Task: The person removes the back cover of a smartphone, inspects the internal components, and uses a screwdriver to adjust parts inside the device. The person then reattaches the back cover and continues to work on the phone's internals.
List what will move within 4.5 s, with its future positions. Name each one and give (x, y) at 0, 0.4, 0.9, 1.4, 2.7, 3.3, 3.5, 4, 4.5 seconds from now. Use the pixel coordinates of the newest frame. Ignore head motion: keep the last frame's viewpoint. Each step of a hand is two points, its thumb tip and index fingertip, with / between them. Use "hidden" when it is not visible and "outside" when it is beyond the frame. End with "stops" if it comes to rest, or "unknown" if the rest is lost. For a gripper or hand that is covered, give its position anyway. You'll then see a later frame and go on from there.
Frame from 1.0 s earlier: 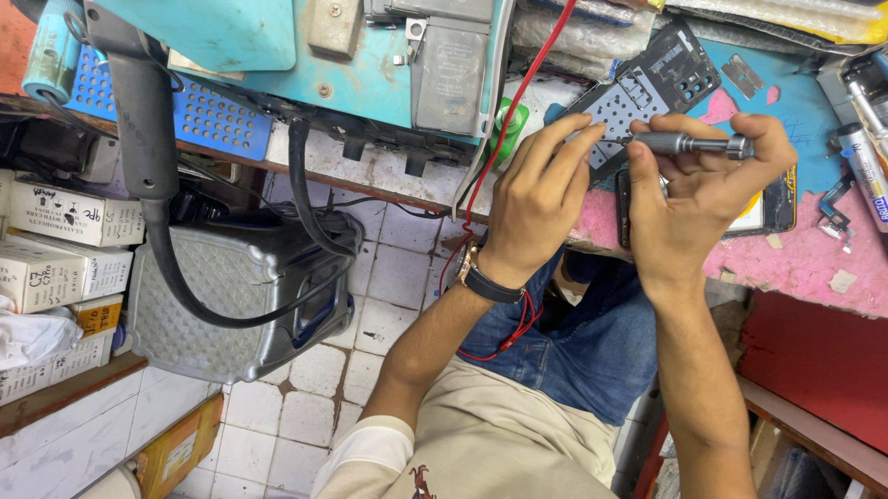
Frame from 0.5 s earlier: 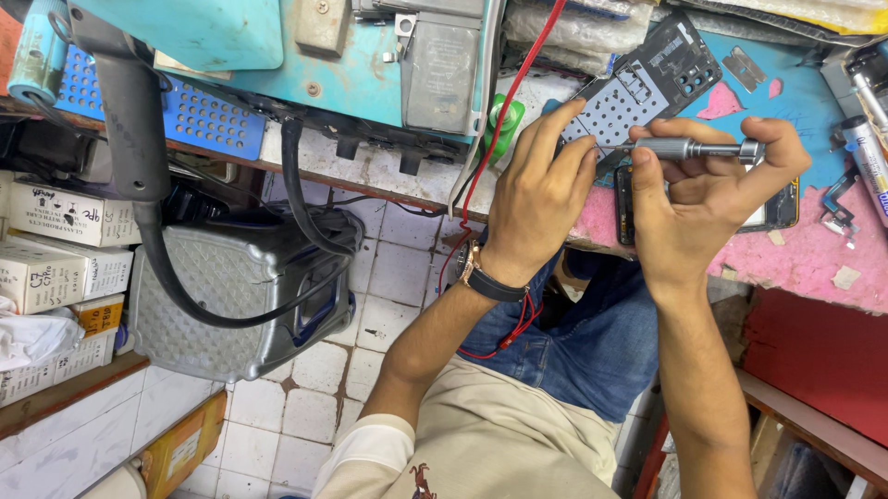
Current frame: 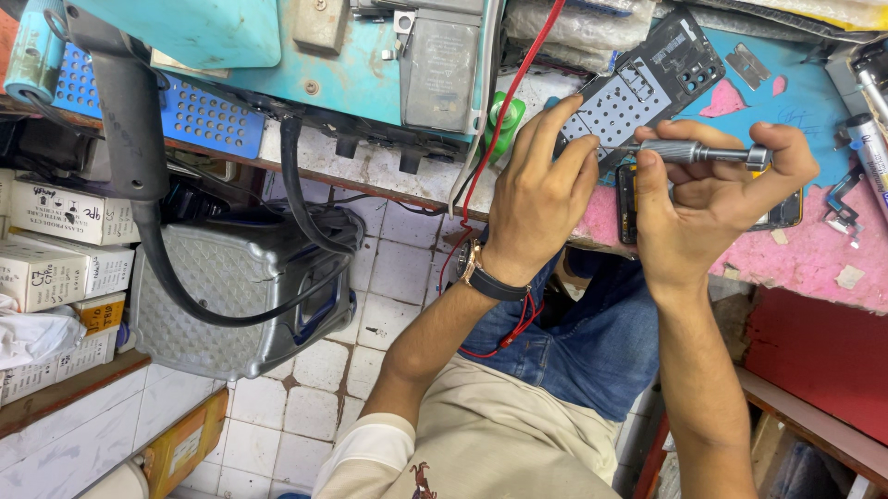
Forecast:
grey metal precision screwdriver: (697, 152) (694, 152) (696, 153) (696, 152) (700, 168) (666, 166) stops
right hand: (645, 149)/(738, 141) (641, 149)/(735, 142) (643, 147)/(739, 140) (641, 148)/(737, 139) (658, 172)/(752, 160) (665, 186)/(715, 147) (659, 183)/(720, 156) (634, 179)/(713, 151) (625, 181)/(698, 150)

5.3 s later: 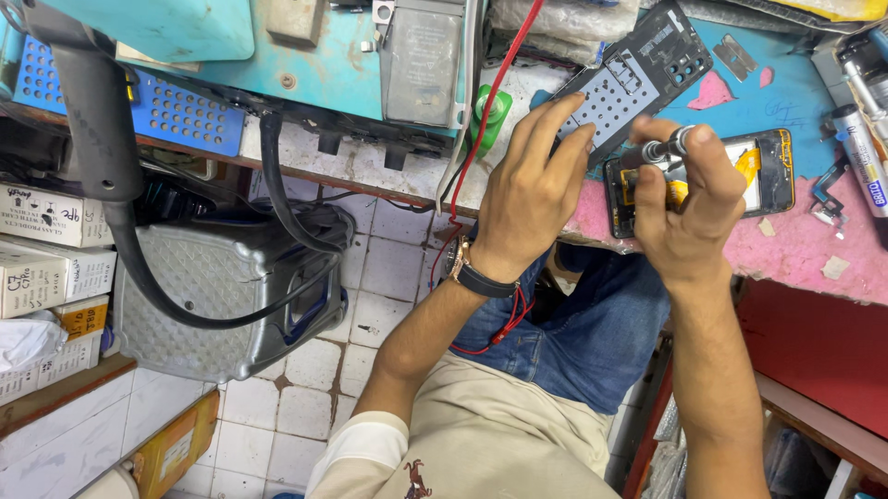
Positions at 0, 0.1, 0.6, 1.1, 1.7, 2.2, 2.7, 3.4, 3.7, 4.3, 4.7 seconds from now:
grey metal precision screwdriver: (653, 151) (659, 164) (647, 162) (661, 159) (675, 118) (755, 172) (765, 213) (755, 216) (720, 224) stops
left hand: (587, 149)/(588, 125) (587, 152)/(585, 128) (589, 153)/(589, 127) (585, 154)/(588, 126) (569, 152)/(579, 113) (588, 155)/(590, 127) (590, 184)/(613, 156) (591, 183)/(611, 157) (590, 183)/(608, 155) (584, 181)/(615, 167) (587, 183)/(615, 166)
right hand: (624, 177)/(700, 144) (623, 174)/(694, 149) (621, 180)/(689, 153) (615, 164)/(701, 146) (638, 118)/(723, 115) (719, 182)/(830, 170) (743, 216)/(842, 212) (720, 222)/(816, 220) (711, 252)/(771, 230) (706, 255)/(777, 237) (695, 225)/(785, 231)

